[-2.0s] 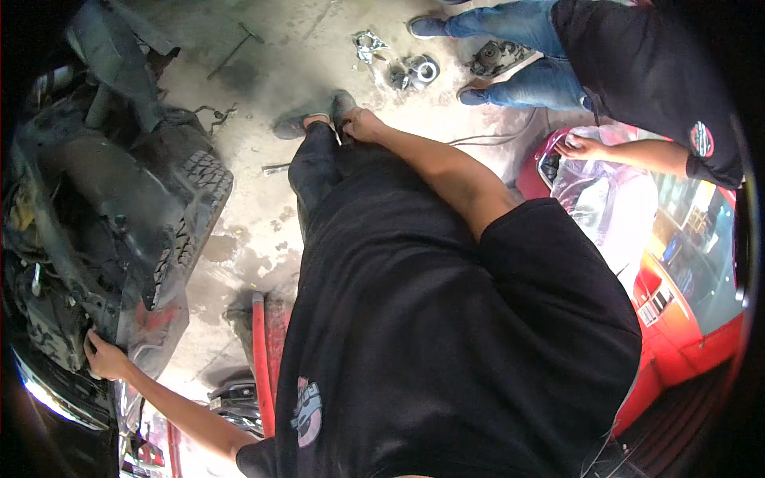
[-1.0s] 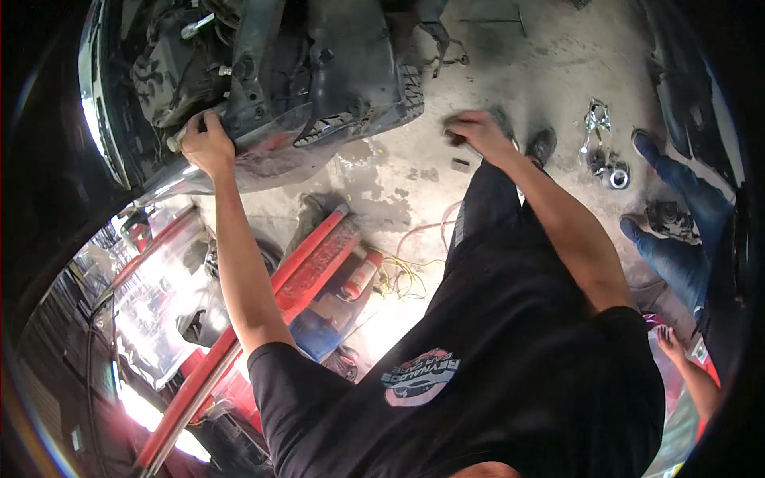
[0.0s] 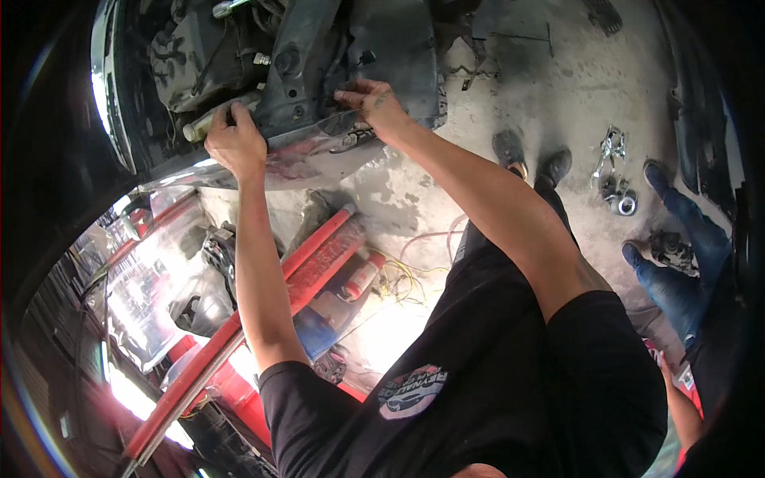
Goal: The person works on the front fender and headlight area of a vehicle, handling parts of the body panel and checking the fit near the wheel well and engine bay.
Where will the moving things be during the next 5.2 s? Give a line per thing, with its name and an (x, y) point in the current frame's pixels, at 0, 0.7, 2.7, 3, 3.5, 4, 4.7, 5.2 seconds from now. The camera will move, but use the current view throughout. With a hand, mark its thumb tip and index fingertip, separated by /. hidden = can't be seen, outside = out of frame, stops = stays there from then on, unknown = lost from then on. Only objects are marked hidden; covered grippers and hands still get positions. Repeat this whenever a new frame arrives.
left hand: (238, 100)/(234, 100) (231, 97)/(216, 101) (237, 104)/(232, 103) (238, 105)/(232, 107) (239, 104)/(232, 106) (241, 101)/(233, 102) stops
right hand: (336, 95)/(335, 89) (481, 124)/(474, 115) (540, 209)/(536, 201) (549, 209)/(545, 202) (542, 204)/(538, 199) (458, 153)/(450, 148) (364, 133)/(366, 126) (372, 124)/(364, 127)

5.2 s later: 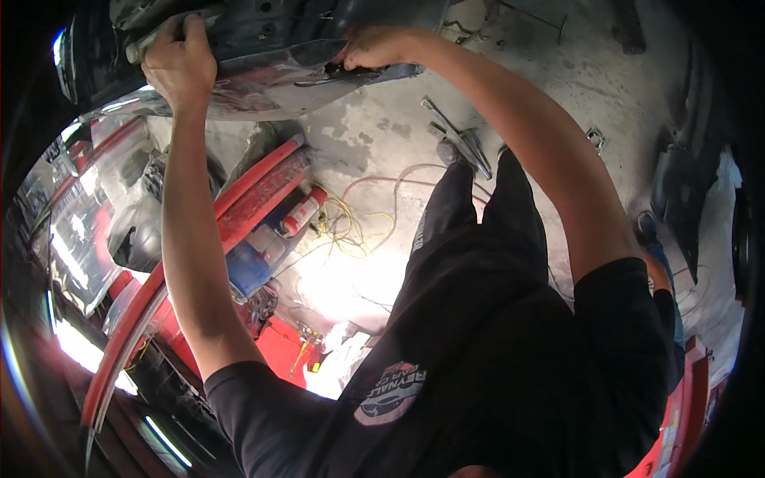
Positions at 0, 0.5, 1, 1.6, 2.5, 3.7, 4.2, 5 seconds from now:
dark gray front fender panel: (239, 88) (235, 94) (222, 100) (184, 119) (216, 70) (206, 76) (227, 70) (237, 65)
left hand: (195, 13)/(185, 11) (195, 10)/(191, 7) (187, 9)/(189, 7) (181, 35)/(181, 13) (367, 224)/(371, 218) (339, 189)/(344, 179) (421, 260)/(424, 258) (334, 203)/(338, 194)
right hand: (351, 59)/(339, 60) (367, 78)/(347, 67) (326, 43)/(322, 23) (318, 36)/(332, 40) outside outside/(342, 24) outside/(335, 7) (424, 40)/(424, 26)

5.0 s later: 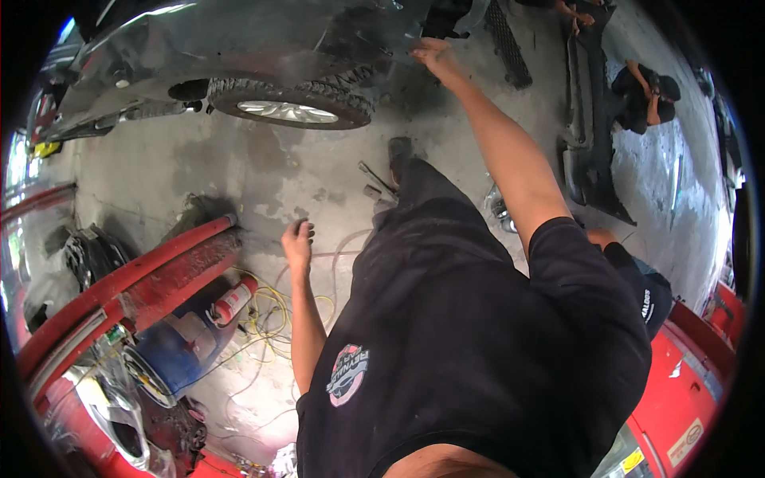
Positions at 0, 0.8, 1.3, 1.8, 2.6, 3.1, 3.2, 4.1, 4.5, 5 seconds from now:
dark gray front fender panel: (263, 42) (266, 31) (261, 30) (267, 30) (332, 6) (316, 14) (317, 14) (248, 10) stops
left hand: (305, 218)/(306, 213) (366, 48)/(365, 44) (367, 52)/(360, 52) (365, 61)/(360, 58) outside outside outside outside stops
right hand: (416, 42)/(412, 39) (380, 56)/(371, 50) (364, 60)/(361, 55) (370, 66)/(367, 60) (427, 70)/(418, 70) (392, 78)/(376, 76) (392, 78)/(375, 76) (404, 14)/(394, 17) (390, 7)/(379, 13) (400, 0)/(381, 8)

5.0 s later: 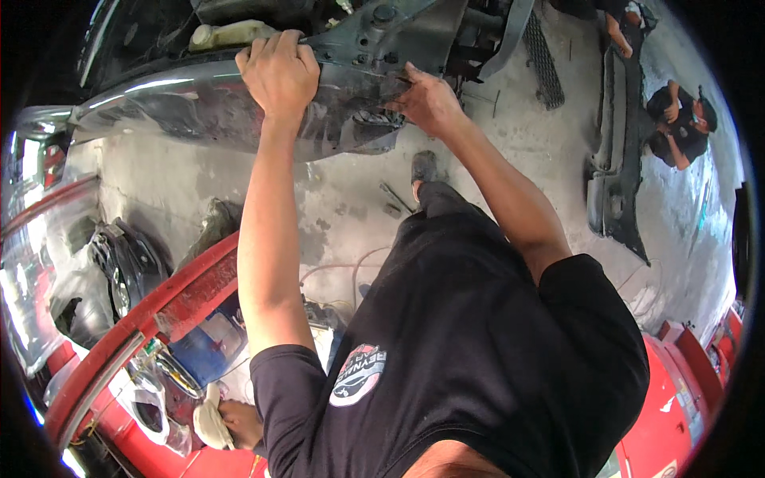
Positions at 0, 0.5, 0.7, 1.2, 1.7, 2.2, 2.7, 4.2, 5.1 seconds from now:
dark gray front fender panel: (233, 105) (240, 116) (244, 116) (287, 102) (289, 95) (285, 86) (280, 88) (231, 100) (344, 104)
left hand: (297, 40)/(298, 32) (299, 35)/(278, 18) (298, 44)/(281, 25) (247, 62)/(208, 70) (242, 72)/(201, 75) (248, 70)/(204, 71) (251, 68)/(208, 70) (291, 100)/(248, 113) (381, 232)/(382, 224)
right hand: (410, 61)/(389, 67) (480, 172)/(474, 172) (513, 192)/(505, 190) (434, 100)/(420, 99) (360, 79)/(347, 82) (359, 75)/(349, 78) (351, 78)/(344, 80) (392, 82)/(380, 87) (400, 64)/(394, 70)

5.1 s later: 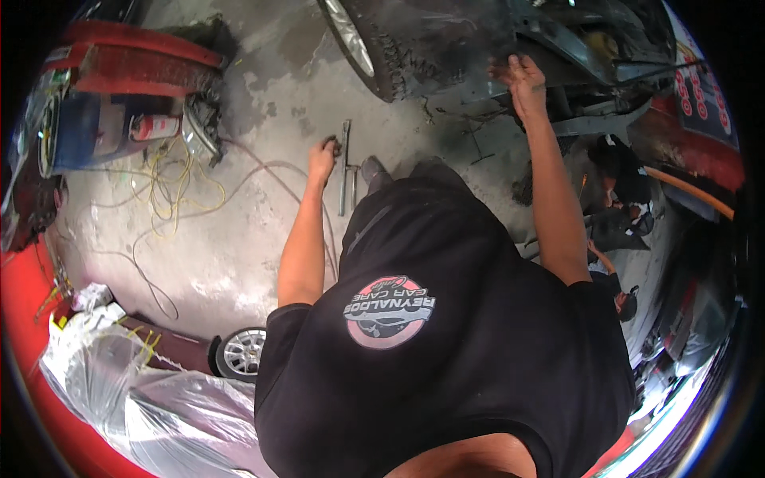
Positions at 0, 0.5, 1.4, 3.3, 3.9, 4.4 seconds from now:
dark gray front fender panel: (448, 30) (441, 18) outside outside outside outside
left hand: (331, 144)/(335, 140) (337, 218)/(340, 212) (248, 164)/(251, 161) (320, 1)/(324, 9) (257, 137)/(260, 141) (305, 123)/(308, 127)
right hand: (511, 54)/(501, 53) (513, 56)/(500, 51) (517, 44)/(538, 54) (531, 75)/(551, 99) (517, 39)/(532, 51) (523, 36)/(542, 48)

